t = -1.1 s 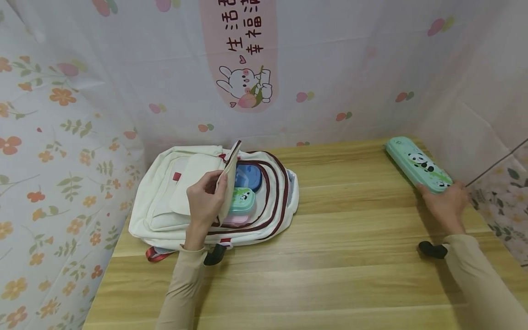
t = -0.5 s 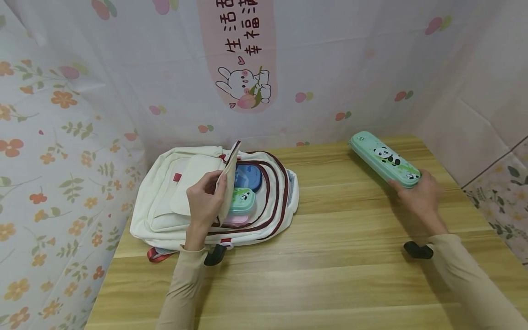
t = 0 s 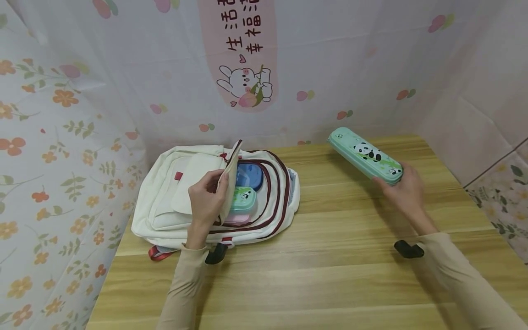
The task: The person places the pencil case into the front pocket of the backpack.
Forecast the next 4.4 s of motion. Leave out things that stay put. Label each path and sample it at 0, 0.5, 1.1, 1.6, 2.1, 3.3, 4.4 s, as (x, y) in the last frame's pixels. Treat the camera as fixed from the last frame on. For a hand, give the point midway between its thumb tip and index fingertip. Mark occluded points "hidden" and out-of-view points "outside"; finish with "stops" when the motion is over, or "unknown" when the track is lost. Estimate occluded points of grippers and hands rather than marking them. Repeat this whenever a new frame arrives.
mint green panda pencil case: (365, 155) (346, 157) (324, 166) (302, 175) (286, 179) (269, 172) (259, 171)
right hand: (391, 170) (371, 171) (349, 177) (331, 183) (317, 182) (306, 175) (294, 172)

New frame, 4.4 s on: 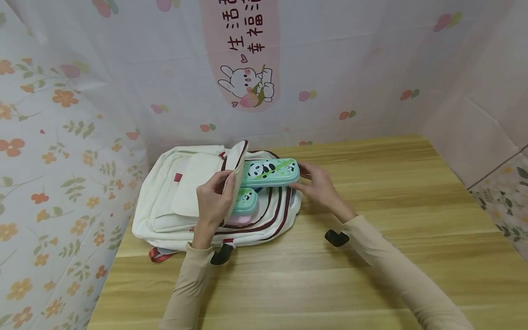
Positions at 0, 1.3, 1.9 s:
right hand: (295, 173) (270, 173) (262, 174)

